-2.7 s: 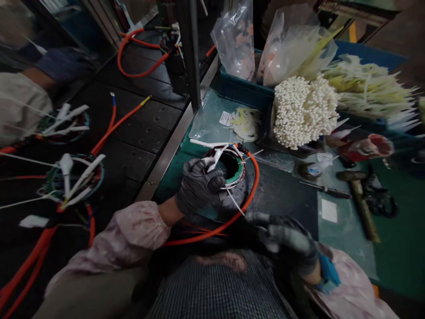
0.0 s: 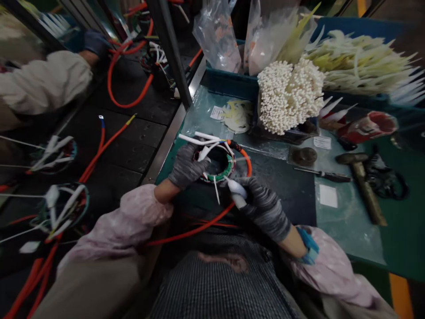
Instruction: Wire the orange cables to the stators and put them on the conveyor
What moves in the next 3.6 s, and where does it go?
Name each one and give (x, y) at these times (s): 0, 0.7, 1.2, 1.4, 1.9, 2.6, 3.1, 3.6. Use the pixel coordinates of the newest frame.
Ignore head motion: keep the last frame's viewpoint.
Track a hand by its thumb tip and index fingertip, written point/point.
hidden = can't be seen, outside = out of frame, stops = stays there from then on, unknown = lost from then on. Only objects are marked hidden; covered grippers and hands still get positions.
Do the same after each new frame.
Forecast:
stator with green board, white ties and orange cable: (216, 163) (221, 177) (238, 176) (243, 172) (248, 171) (239, 168) (239, 168) (212, 160)
small white glue bottle: (237, 188) (240, 203) (258, 198) (262, 194) (268, 182) (320, 153) (309, 151) (309, 151)
left hand: (208, 156)/(210, 141) (219, 194)/(228, 170) (246, 175)/(248, 162) (255, 168)/(255, 157) (266, 152)/(259, 151) (239, 174)/(238, 148) (235, 178)/(242, 142) (203, 150)/(209, 138)
right hand: (233, 194)/(232, 183) (232, 204)/(228, 200) (251, 197)/(253, 189) (256, 194)/(255, 188) (262, 178)/(268, 178) (318, 157)/(321, 146) (281, 173)/(291, 153) (219, 231)/(213, 237)

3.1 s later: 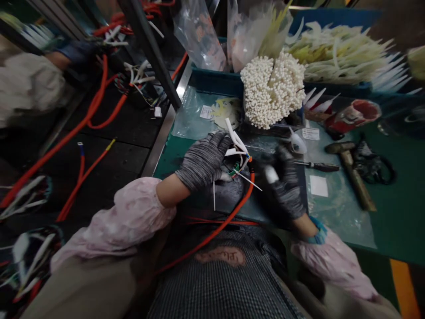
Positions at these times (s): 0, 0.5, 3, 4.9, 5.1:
stator with green board, white ties and orange cable: (230, 166) (202, 160) (125, 104) hidden hidden
left hand: (227, 175)/(231, 139) (194, 150)/(199, 138) (114, 150)/(109, 144) unknown
right hand: (270, 168)/(279, 147) (213, 227)/(209, 235) unknown

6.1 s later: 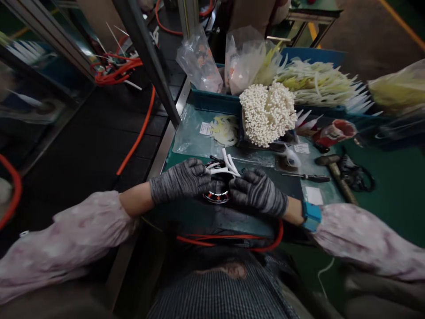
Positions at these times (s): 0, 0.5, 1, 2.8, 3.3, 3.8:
left hand: (207, 183)/(211, 187) (247, 196)/(248, 168) (257, 166)/(255, 159) (220, 144)/(218, 142) (204, 162)/(210, 147) (210, 198)/(221, 198)
right hand: (229, 193)/(225, 196) (265, 201)/(264, 185) (241, 183)/(239, 180) unknown

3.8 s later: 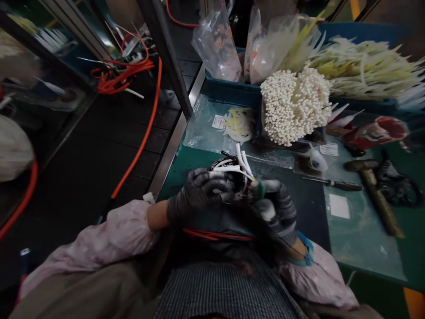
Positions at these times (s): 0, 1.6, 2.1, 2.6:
copper-wound stator with white sleeves and orange cable: (229, 181) (240, 200) (237, 199) (248, 199)
small green circuit board: hidden (235, 224) (226, 221) (240, 219)
left hand: (218, 196)/(231, 197) (230, 223)/(237, 190) (243, 226)/(230, 191) (246, 217)/(256, 192)

